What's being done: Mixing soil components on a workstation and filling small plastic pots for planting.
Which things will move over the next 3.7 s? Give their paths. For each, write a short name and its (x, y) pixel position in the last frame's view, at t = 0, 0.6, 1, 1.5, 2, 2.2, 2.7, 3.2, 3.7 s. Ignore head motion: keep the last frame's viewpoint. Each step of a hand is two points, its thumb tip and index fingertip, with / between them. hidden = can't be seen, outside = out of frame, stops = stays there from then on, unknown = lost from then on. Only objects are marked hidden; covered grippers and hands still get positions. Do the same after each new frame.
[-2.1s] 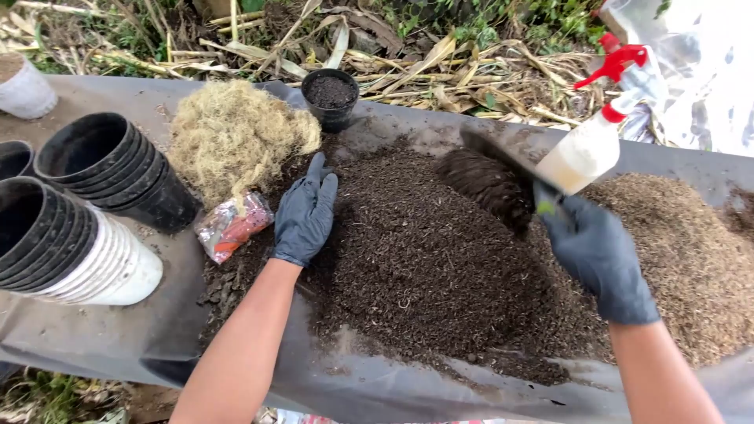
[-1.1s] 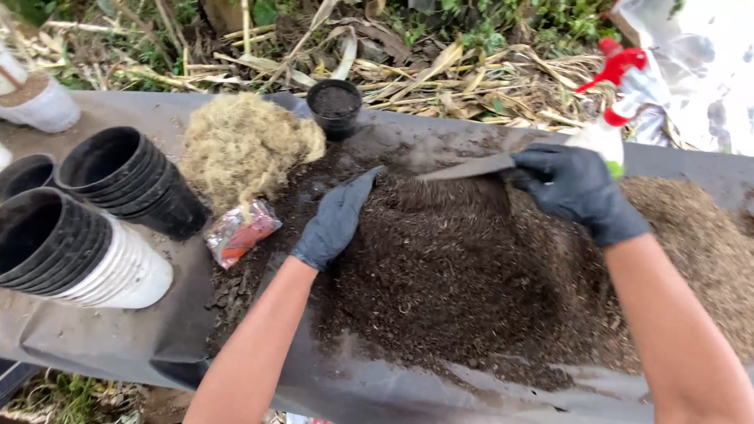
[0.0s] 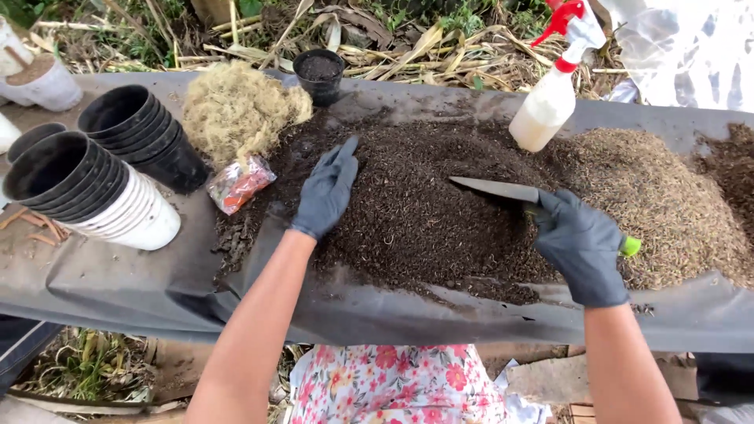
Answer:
metal garden trowel with green handle: (518, 194) (435, 181) (515, 165) (460, 189) (467, 286) (434, 303) (460, 190) (455, 195) (453, 193)
pile of dark soil mix: (424, 212) (407, 217) (407, 208) (411, 208) (425, 203) (425, 201) (413, 205) stops
left hand: (357, 165)/(355, 142) (330, 156)/(330, 134) (320, 145)/(342, 129) (332, 149)/(345, 135) (322, 151)/(341, 138) (312, 145)/(341, 140) (338, 155)/(342, 146) stops
right hand: (547, 206)/(530, 203) (490, 193)/(475, 181) (539, 174)/(556, 184) (469, 197)/(485, 202) (491, 294)/(498, 280) (471, 311)/(454, 283) (475, 207)/(475, 186) (472, 206)/(470, 183) (468, 203)/(470, 181)

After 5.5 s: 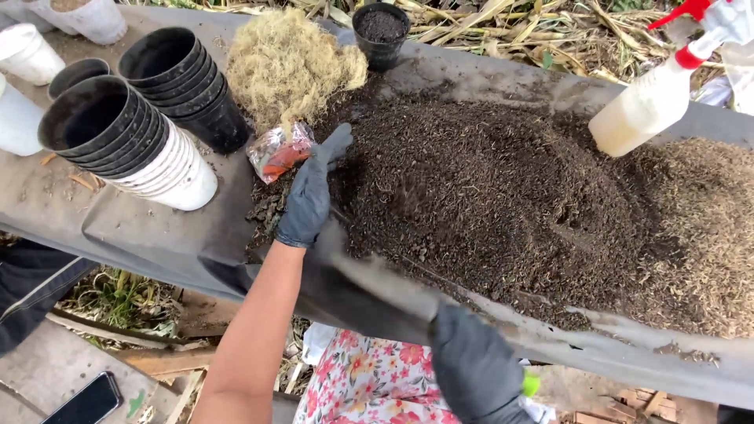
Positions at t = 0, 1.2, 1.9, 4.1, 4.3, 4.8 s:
metal garden trowel with green handle: (406, 304) (501, 253) (528, 278) (554, 120) (572, 128) (543, 138)
pile of dark soil mix: (471, 200) (491, 189) (496, 195) (476, 200) (480, 202) (495, 202)
left hand: (320, 156)/(339, 127) (373, 137)/(385, 118) (381, 136)/(388, 121) (436, 103)/(458, 95) (480, 106)/(469, 103) (430, 131)/(428, 101)
right hand: (449, 309)/(450, 308) (529, 278)/(531, 251) (580, 292)/(556, 262) (584, 143)/(583, 130) (595, 143)/(590, 140) (585, 152)/(585, 116)

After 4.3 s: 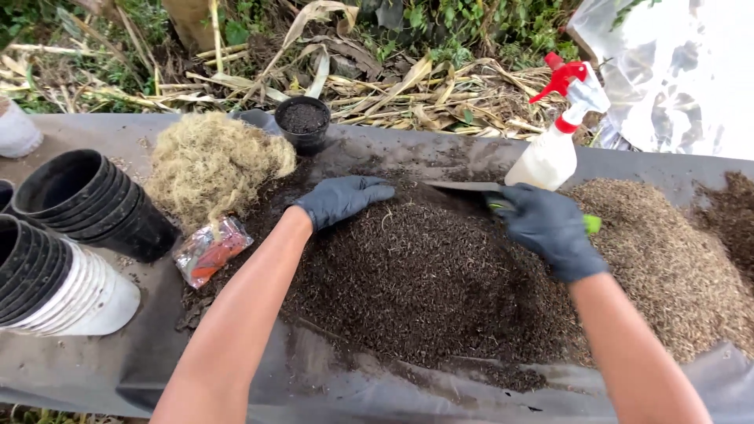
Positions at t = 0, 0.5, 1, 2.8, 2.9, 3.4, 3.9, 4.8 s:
metal garden trowel with green handle: (481, 192) (453, 210) (488, 236) (510, 204) (511, 210) (474, 193) (460, 235) (428, 276)
pile of dark soil mix: (412, 273) (419, 278) (409, 279) (413, 271) (417, 272) (402, 273) (405, 277) (404, 260)
left hand: (393, 187)/(388, 180) (348, 220)/(345, 189) (345, 263)/(348, 231) (367, 256)/(365, 202) (368, 258)/(361, 204) (321, 225)/(325, 184) (323, 211)/(335, 191) (317, 218)/(314, 189)
right hand: (502, 205)/(499, 200) (491, 218)/(482, 188) (508, 247)/(505, 224) (529, 223)/(529, 207) (534, 233)/(529, 215) (494, 219)/(502, 212) (479, 244)/(490, 236) (471, 284)/(461, 279)

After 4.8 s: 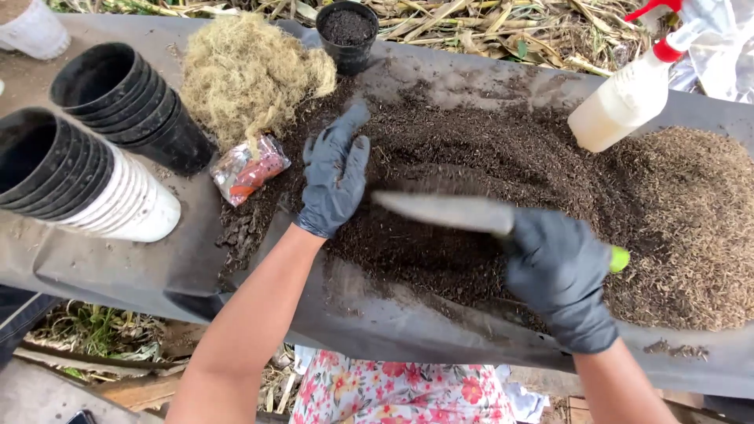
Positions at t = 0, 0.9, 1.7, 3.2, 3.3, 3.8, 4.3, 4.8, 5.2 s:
metal garden trowel with green handle: (477, 214) (614, 216) (656, 216) (499, 165) (515, 180) (604, 182) (513, 150) (554, 256) (497, 308)
pile of dark soil mix: (454, 194) (459, 205) (457, 204) (450, 207) (451, 211) (461, 211) (441, 210) (457, 198) (456, 202)
left hand: (363, 141)/(361, 108) (351, 179)/(326, 140) (353, 181)/(329, 142) (354, 182)/(352, 137) (358, 184)/(356, 141) (355, 178)/(348, 138) (342, 173)/(332, 134) (336, 172)/(318, 130) (301, 160)/(293, 139)
right hand: (523, 226)/(514, 220) (621, 249)/(625, 259) (663, 249)/(672, 271) (562, 169)/(535, 143) (573, 187)/(545, 158) (623, 203)/(621, 195) (546, 170)/(537, 163) (566, 279)/(586, 270) (531, 321)/(515, 293)

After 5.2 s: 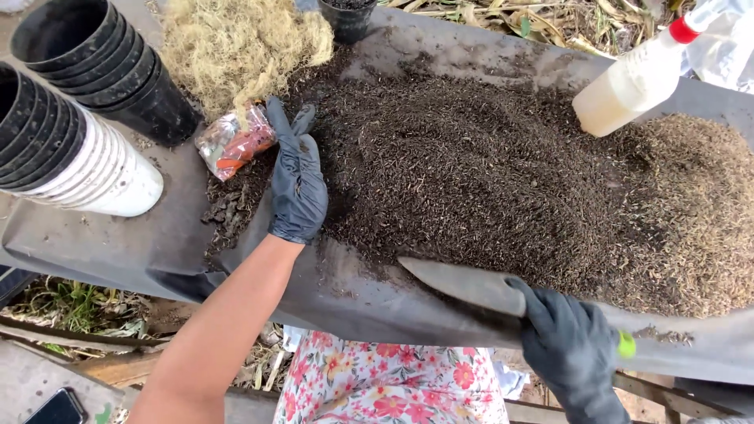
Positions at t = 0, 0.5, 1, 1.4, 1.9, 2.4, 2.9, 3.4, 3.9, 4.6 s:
metal garden trowel with green handle: (495, 292) (493, 165) (402, 268) (505, 163) (635, 233) (586, 167) (528, 80) (520, 72) (535, 142) (568, 197)
pile of dark soil mix: (459, 183) (444, 192) (452, 184) (450, 197) (461, 188) (456, 187) (445, 186) (443, 187) (458, 197) (458, 189)
left hand: (295, 132)/(286, 108) (312, 132)/(312, 98) (281, 128)/(294, 101) (368, 106)/(371, 83) (341, 171)/(288, 130) (380, 99)/(379, 82) (384, 59)/(394, 44) (408, 29)/(408, 20) (424, 139)/(433, 114) (375, 112)/(395, 95)
right hand: (528, 306)/(515, 277) (515, 191)/(521, 188) (434, 287)/(433, 258) (514, 192)/(523, 192) (638, 269)/(640, 265) (589, 209)/(598, 218) (552, 105)/(556, 94) (545, 102)/(539, 80) (582, 149)/(562, 131) (615, 207)/(596, 201)

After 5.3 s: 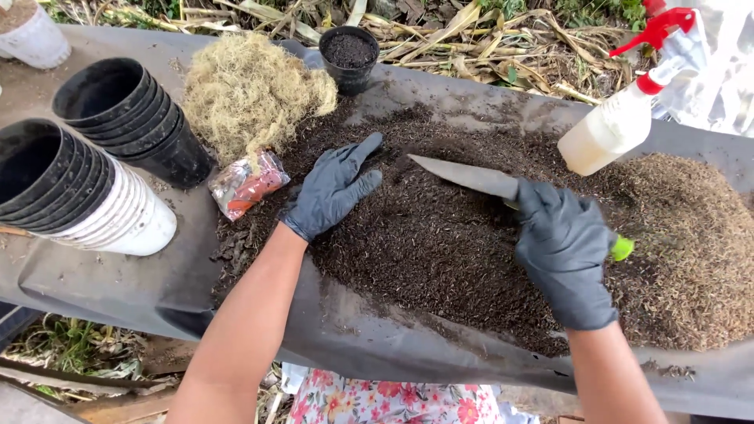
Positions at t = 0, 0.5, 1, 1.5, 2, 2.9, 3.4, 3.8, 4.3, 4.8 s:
metal garden trowel with green handle: (492, 183) (515, 195) (462, 342) (443, 266) (559, 280) (579, 182) (543, 157) (540, 149) (503, 198) (501, 201)
pile of dark soil mix: (442, 230) (440, 234) (455, 223) (452, 219) (451, 219) (452, 226) (445, 226) (449, 227) (447, 228) (426, 226)
left hand: (377, 174)/(380, 134) (383, 178)/(383, 135) (364, 156)/(372, 138) (344, 145)/(371, 133) (360, 226)/(331, 166) (370, 129)/(380, 111) (424, 115)/(414, 125) (395, 131)/(414, 107) (378, 187)/(378, 147) (56, 144)/(69, 106)
right hand: (534, 196)/(523, 171) (543, 210)/(549, 193) (497, 354)/(496, 324) (478, 280)/(480, 255) (562, 310)/(577, 308) (590, 208)/(600, 206) (559, 178)/(563, 193) (561, 173)/(565, 163) (542, 245)/(528, 195) (540, 234)/(528, 201)

